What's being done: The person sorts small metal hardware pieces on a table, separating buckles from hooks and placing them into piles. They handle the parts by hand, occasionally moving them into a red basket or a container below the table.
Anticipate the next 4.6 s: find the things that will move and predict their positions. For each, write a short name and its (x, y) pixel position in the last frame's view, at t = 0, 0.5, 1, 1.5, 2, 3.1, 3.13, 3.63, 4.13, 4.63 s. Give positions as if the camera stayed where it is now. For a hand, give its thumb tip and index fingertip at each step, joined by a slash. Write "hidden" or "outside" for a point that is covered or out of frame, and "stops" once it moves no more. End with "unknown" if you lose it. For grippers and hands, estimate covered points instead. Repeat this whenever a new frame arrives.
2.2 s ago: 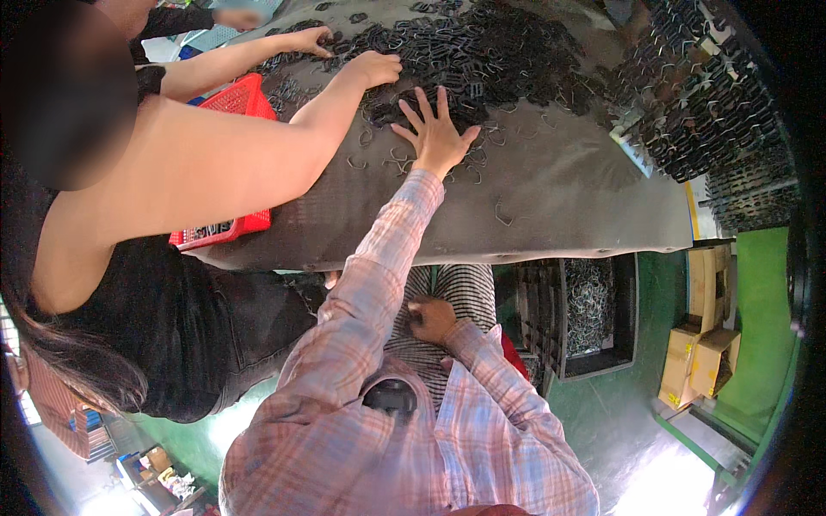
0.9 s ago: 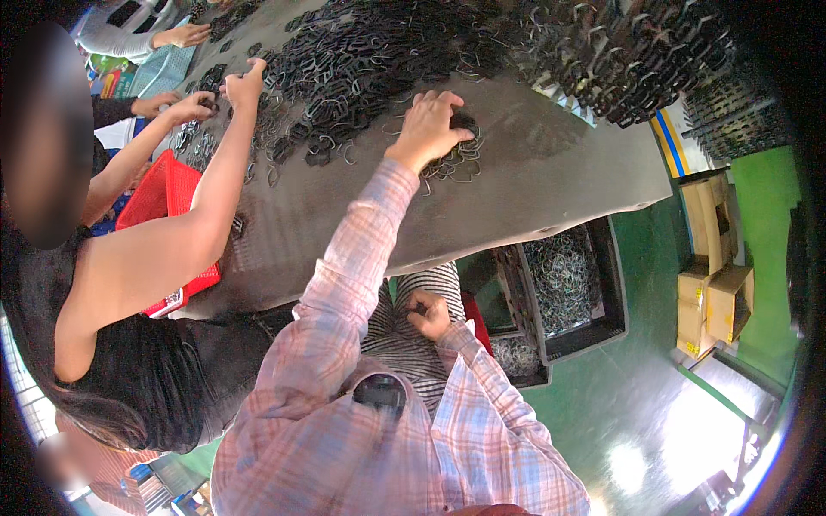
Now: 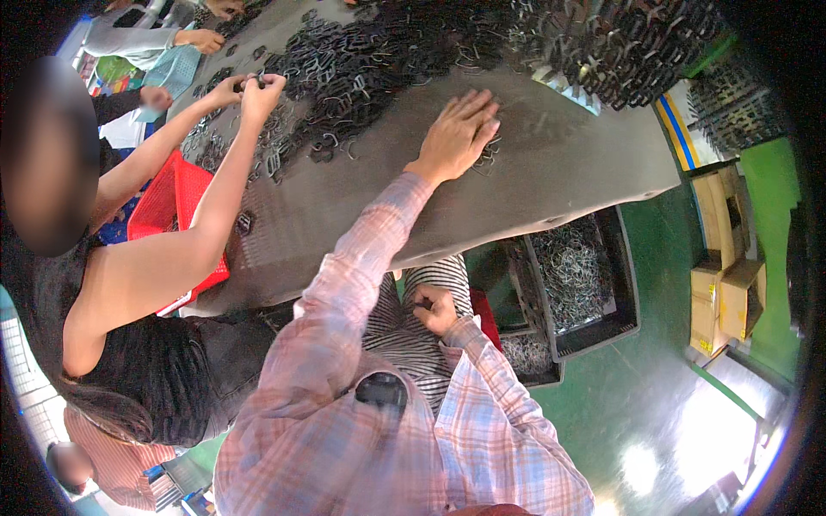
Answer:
small cluster of silver wire hooks: (487, 148) (561, 176) hidden hidden hidden hidden hidden hidden hidden hidden
handful of black buckles: (425, 304) (415, 302) (477, 300) (433, 205) (380, 106) (418, 137) (419, 140) (377, 138) (428, 130) (437, 118)
handful of black buckles: hidden hidden hidden hidden (306, 124) (306, 172) (300, 176) (341, 137) (309, 137) (341, 114)
left hand: (491, 127)/(483, 98) (563, 204)/(581, 150) (462, 206)/(472, 194) (376, 119)/(339, 90) (317, 123)/(316, 106) (304, 150)/(311, 138) (299, 156)/(304, 142) (355, 142)/(339, 131) (330, 125)/(323, 132) (358, 118)/(352, 107)
right hand: (417, 312)/(420, 303) (411, 311)/(417, 303) (467, 310)/(466, 291) (415, 81)/(410, 67) (377, 86)/(366, 83) (399, 148)/(415, 134) (399, 144)/(408, 133) (369, 156)/(387, 124) (415, 107)/(418, 116) (414, 102)/(424, 106)

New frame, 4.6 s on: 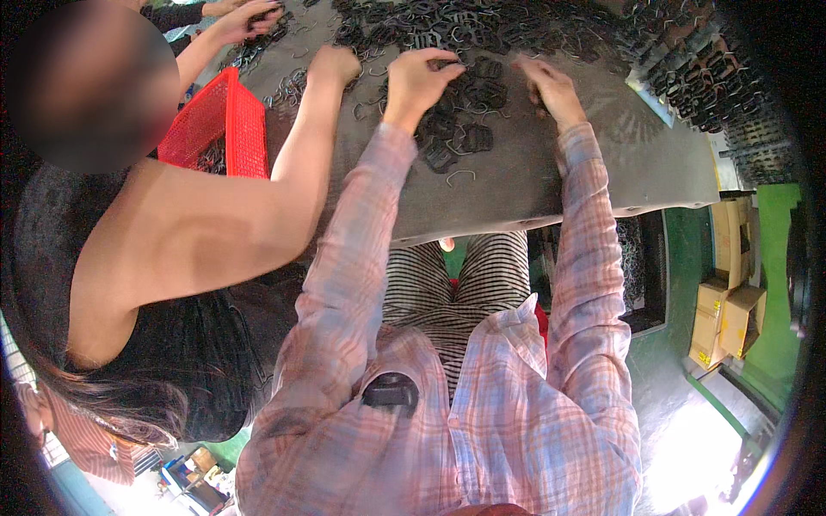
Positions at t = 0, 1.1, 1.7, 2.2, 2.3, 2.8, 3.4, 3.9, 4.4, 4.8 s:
handful of black buckles: (534, 93) (482, 132) (477, 139) (454, 122) (456, 118) (528, 94) (480, 94) (483, 102) (509, 80) (521, 77)
handful of black buckles: (441, 64) (439, 116) (416, 111) (427, 157) (432, 158) (379, 134) (405, 117) (442, 101) (423, 117) (370, 200)
left hand: (462, 72)/(453, 61) (446, 129)/(433, 106) (441, 125)/(432, 108) (444, 178)/(425, 152) (449, 173)/(430, 152) (401, 133)/(395, 122) (428, 121)/(415, 110) (451, 110)/(434, 88) (428, 112)/(429, 123) (373, 188)/(376, 200)
right hand: (517, 73)/(520, 79) (472, 153)/(486, 117) (466, 154)/(483, 131) (448, 141)/(458, 109) (451, 137)/(459, 105) (522, 80)/(510, 63) (477, 109)/(484, 79) (482, 121)/(490, 90) (495, 74)/(505, 66) (502, 65)/(506, 73)

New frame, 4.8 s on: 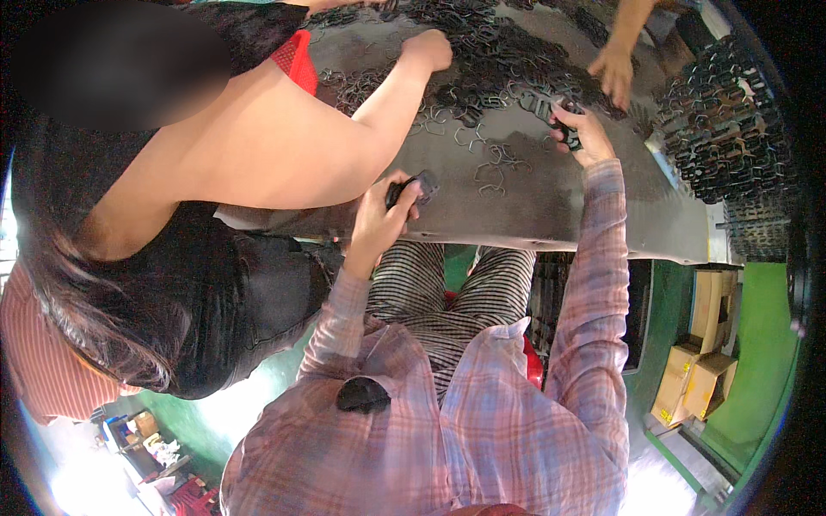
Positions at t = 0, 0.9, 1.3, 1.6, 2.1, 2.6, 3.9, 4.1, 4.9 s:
handful of black buckles: (561, 120) (292, 234) (253, 153) hidden hidden hidden hidden hidden hidden
pile of silver wire hooks: (351, 90) (351, 90) (351, 90) (351, 90) (351, 90) (470, 147) (558, 154) (561, 154) (656, 249)
left hand: (416, 181)/(414, 193) (263, 148)/(256, 142) (253, 169)/(248, 169) (249, 191)/(250, 185) (364, 120)/(357, 108) (416, 104)/(409, 92) (520, 249)/(502, 170) (552, 229)/(537, 140) (634, 276)/(670, 250)
right hand: (549, 105)/(549, 113) (263, 234)/(277, 236) (246, 165)/(253, 141) (257, 163)/(255, 142) (420, 225)/(414, 202) (479, 149)/(514, 117) (544, 228)/(583, 185) (597, 231)/(635, 209) (645, 308)/(670, 305)

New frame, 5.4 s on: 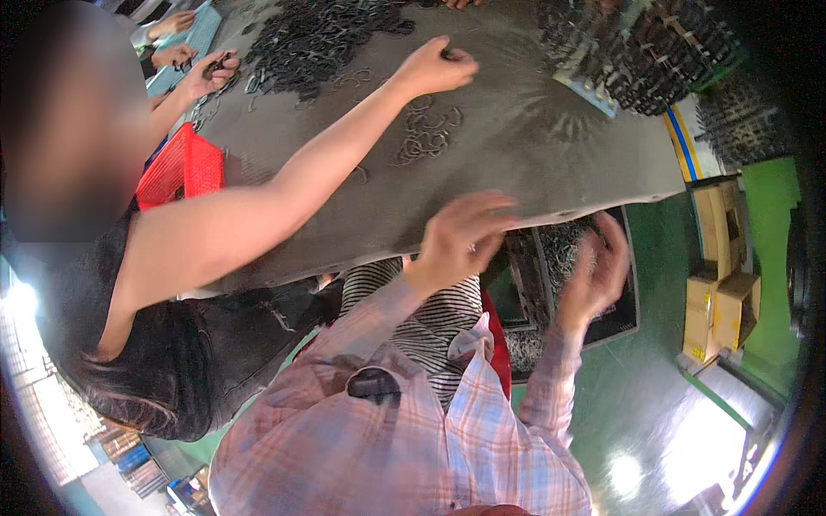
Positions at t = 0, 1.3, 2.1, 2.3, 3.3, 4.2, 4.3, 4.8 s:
handful of black buckles: hidden hidden hidden hidden hidden (321, 195) (310, 185) (350, 68)
handful of black buckles: hidden hidden hidden hidden hidden (412, 100) (410, 91) (424, 47)
left hand: (497, 236)/(511, 222) (615, 245)/(628, 225) (374, 156)/(330, 126) (386, 140)/(336, 104) (374, 124)/(329, 87) (327, 201)/(318, 181) (322, 186)/(317, 169) (359, 68)/(346, 62)
right hand: (580, 238)/(602, 217) (666, 256)/(659, 224) (390, 92)/(394, 57) (387, 129)/(371, 98) (364, 89)/(357, 79) (397, 109)/(411, 99) (406, 86)/(421, 82) (429, 41)/(431, 41)

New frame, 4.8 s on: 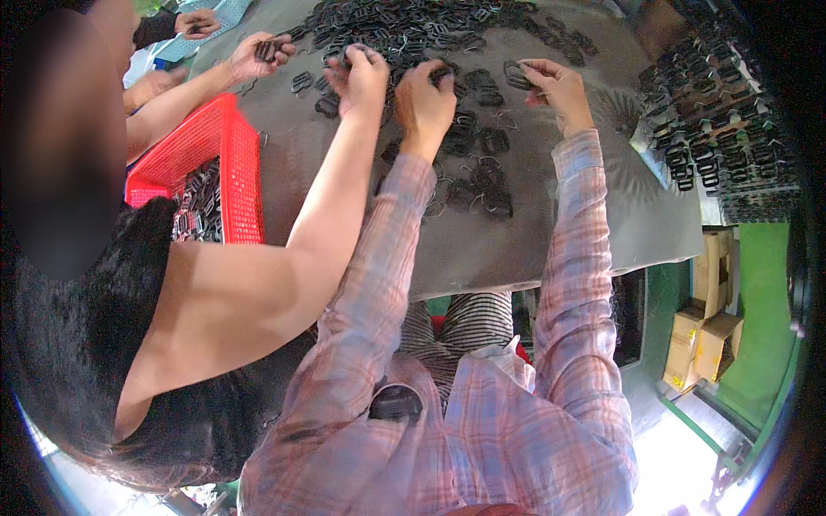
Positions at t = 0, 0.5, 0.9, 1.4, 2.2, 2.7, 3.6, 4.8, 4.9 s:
handful of black buckles: (440, 75) (455, 83) (451, 83) (437, 79) (497, 85) (503, 144) (407, 142) (451, 149) (453, 150)
handful of black buckles: (519, 76) (500, 87) (514, 118) (581, 123) (502, 124) (596, 145) (455, 101) (509, 121) (513, 125)
left hand: (452, 79)/(436, 67) (468, 91)/(445, 79) (471, 96)/(456, 76) (450, 50)/(458, 53) (499, 82)/(490, 74) (511, 160)/(496, 128) (411, 120)/(412, 117) (460, 162)/(441, 140) (461, 164)/(442, 141)
right hand: (526, 73)/(525, 72) (500, 83)/(513, 83) (509, 113)/(523, 109) (577, 96)/(567, 96) (494, 130)/(514, 115) (600, 129)/(579, 114) (456, 97)/(468, 98) (511, 123)/(520, 124) (516, 122)/(523, 124)

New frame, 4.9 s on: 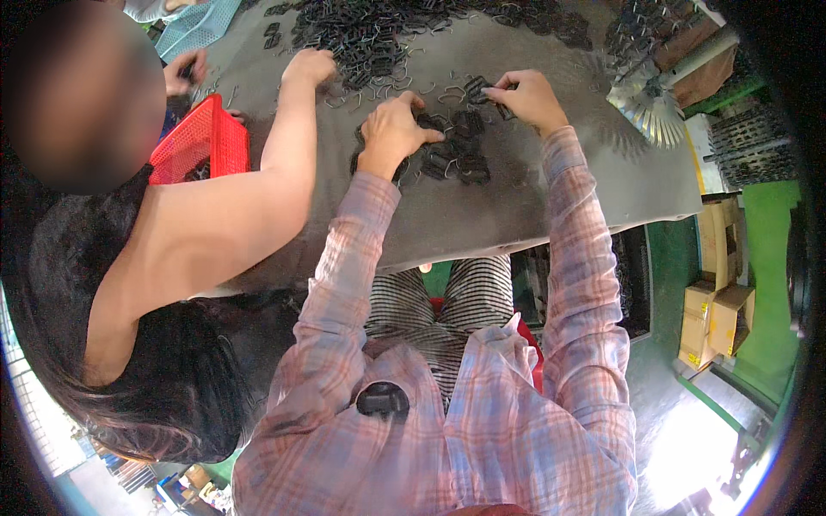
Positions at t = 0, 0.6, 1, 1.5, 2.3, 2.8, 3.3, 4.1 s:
handful of black buckles: (427, 124) (434, 94) (408, 98) (367, 290) hidden hidden hidden hidden
handful of black buckles: (483, 92) (554, 98) (546, 107) (487, 161) (395, 321) (283, 324) hidden hidden
left hand: (436, 135)/(416, 116) (442, 95)/(419, 78) (413, 78)/(415, 72) (383, 264)/(381, 258) (233, 207)/(215, 199) (218, 328)/(208, 293) (243, 335)/(235, 297) (469, 141)/(450, 119)
right hand: (484, 88)/(494, 90) (568, 80)/(565, 94) (552, 83)/(546, 88) (480, 125)/(467, 123) (365, 300)/(364, 303) (262, 293)/(262, 302) (200, 252)/(205, 241) (468, 110)/(480, 91)

